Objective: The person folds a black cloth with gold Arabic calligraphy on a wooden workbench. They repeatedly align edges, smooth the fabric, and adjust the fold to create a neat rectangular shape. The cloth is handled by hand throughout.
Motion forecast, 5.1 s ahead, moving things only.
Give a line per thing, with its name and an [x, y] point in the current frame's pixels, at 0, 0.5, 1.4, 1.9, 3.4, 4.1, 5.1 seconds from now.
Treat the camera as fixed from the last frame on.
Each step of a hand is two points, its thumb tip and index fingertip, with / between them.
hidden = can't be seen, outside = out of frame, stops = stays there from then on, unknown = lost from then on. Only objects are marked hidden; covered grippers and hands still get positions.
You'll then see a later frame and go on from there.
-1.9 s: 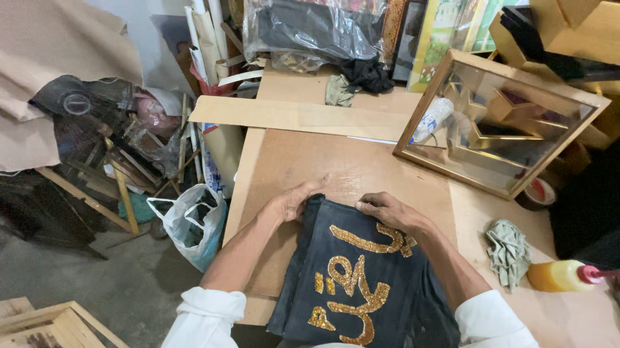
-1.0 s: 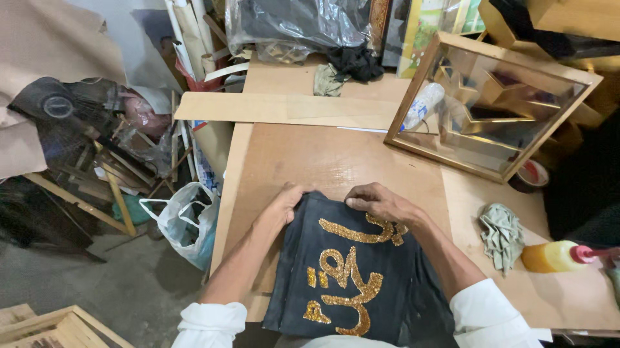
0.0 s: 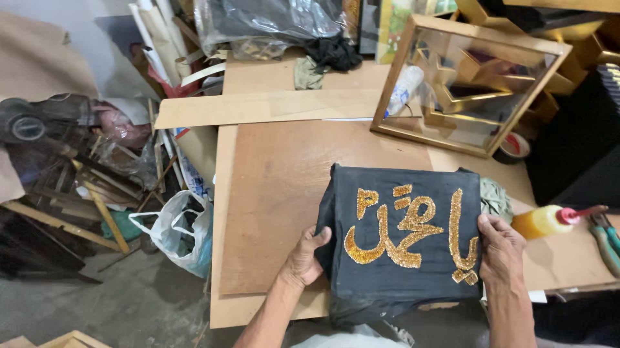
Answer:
black cloth with gold Arabic calligraphy: [407, 230] [416, 240] [421, 262] [411, 252] [333, 242] [342, 263] [334, 234]
left hand: [328, 228]/[343, 221] [341, 231]/[350, 224] [322, 251]/[342, 255] [317, 272]/[347, 275] [302, 281]/[279, 254] [316, 228]/[304, 212] [282, 242]/[288, 253]
right hand: [482, 218]/[479, 216] [489, 239]/[486, 236] [497, 278]/[494, 275] [480, 252]/[477, 250] [412, 220]/[409, 218] [411, 230]/[407, 229] [390, 205]/[382, 201]

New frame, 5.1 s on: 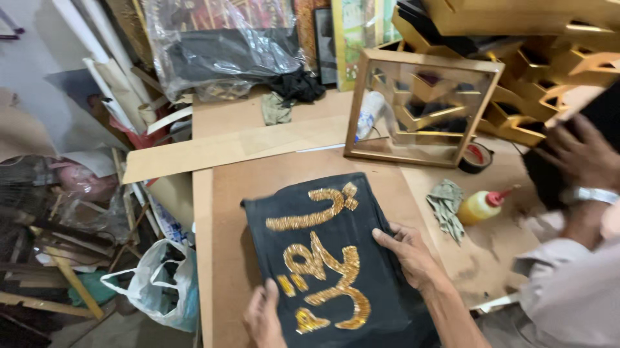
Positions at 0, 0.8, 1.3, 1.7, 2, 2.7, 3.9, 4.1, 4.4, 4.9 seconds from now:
black cloth with gold Arabic calligraphy: [325, 268] [318, 313] [324, 293] [324, 294] [326, 296] [327, 296] [340, 299] [333, 297] [326, 297] [324, 294]
left hand: [273, 284]/[280, 295] [296, 264]/[298, 245] [356, 244]/[347, 215] [337, 227]/[346, 219] [352, 219]/[356, 207] [366, 235]/[364, 230] [369, 237]/[365, 236] [365, 233]/[361, 235] [337, 244]/[335, 242] [332, 232]/[325, 235]
right hand: [374, 231]/[366, 228] [323, 238]/[328, 235] [359, 219]/[356, 217] [380, 254]/[360, 217] [385, 214]/[380, 212] [390, 236]/[381, 226] [379, 205]/[390, 180] [357, 241]/[353, 217] [352, 241]/[347, 241] [345, 229]/[351, 234]

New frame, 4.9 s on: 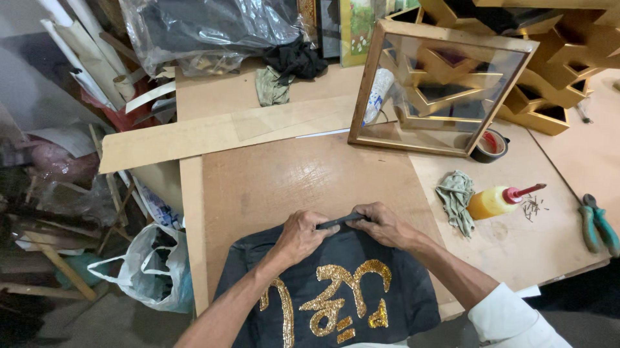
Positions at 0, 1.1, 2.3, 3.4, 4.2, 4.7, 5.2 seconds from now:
left hand: [337, 229]/[328, 231] [335, 221]/[328, 229] [309, 223]/[302, 232] [290, 227]/[289, 229] [287, 223]/[285, 233] [276, 234]/[275, 239] [280, 228]/[269, 238]
right hand: [350, 224]/[356, 230] [339, 227]/[343, 229] [313, 233]/[318, 235] [300, 229]/[306, 234] [289, 231]/[299, 236] stops

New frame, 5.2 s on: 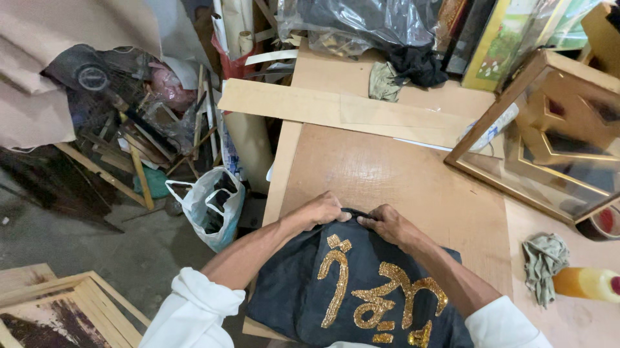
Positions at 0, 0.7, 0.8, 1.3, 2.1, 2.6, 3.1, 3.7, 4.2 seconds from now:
black cloth with gold Arabic calligraphy: [378, 292] [379, 294] [381, 295] [407, 265] [382, 244] [366, 309] [370, 316] [381, 315] [426, 301]
left hand: [353, 218]/[339, 223] [347, 221]/[342, 221] [349, 217]/[336, 215] [326, 219]/[309, 211] [361, 196]/[357, 202] [373, 253]/[363, 258] [376, 257]/[357, 260] [402, 262]/[393, 258] [361, 222]/[377, 234]
right hand: [358, 220]/[367, 232] [358, 220]/[364, 229] [360, 219]/[366, 227] [438, 192]/[437, 202] [491, 270]/[489, 266] [484, 331]/[429, 327] outside/[440, 346] [466, 331]/[450, 311] [494, 322]/[486, 302]

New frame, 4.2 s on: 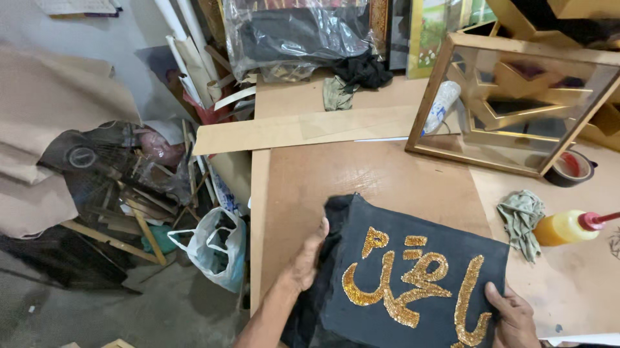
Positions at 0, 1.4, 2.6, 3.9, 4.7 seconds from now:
black cloth with gold Arabic calligraphy: [415, 282] [391, 283] [380, 294] stops
left hand: [327, 222]/[351, 230] [323, 228]/[324, 231] [443, 242]/[435, 250] [434, 243]/[427, 249] [408, 231]/[391, 239]
right hand: [490, 288]/[480, 271] [460, 279]/[455, 264] [476, 247]/[453, 209] [442, 240]/[442, 251] [414, 234]/[416, 243]

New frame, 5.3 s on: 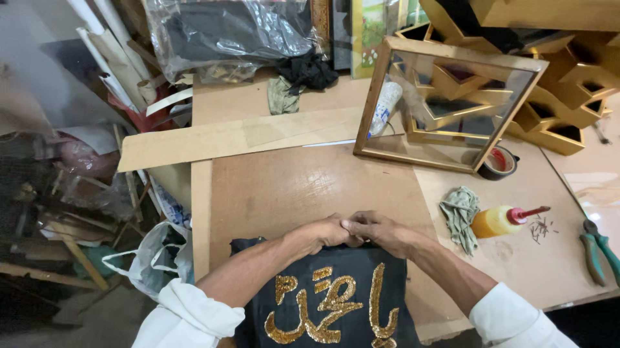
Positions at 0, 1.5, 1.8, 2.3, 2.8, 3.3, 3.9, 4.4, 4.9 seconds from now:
left hand: [363, 242]/[360, 237] [332, 231]/[331, 242] [333, 240]/[329, 244] [333, 245]/[329, 248] [315, 255]/[304, 258] [314, 230]/[307, 233] [311, 243]/[304, 245] [299, 234]/[292, 244] [275, 225]/[276, 241]
right hand: [345, 223]/[344, 230] [336, 235]/[339, 245] [337, 232]/[342, 244] [336, 222]/[339, 224] [321, 244]/[323, 252] [319, 245]/[324, 247] [315, 236]/[323, 241] [317, 238]/[327, 247] [383, 205]/[386, 198]

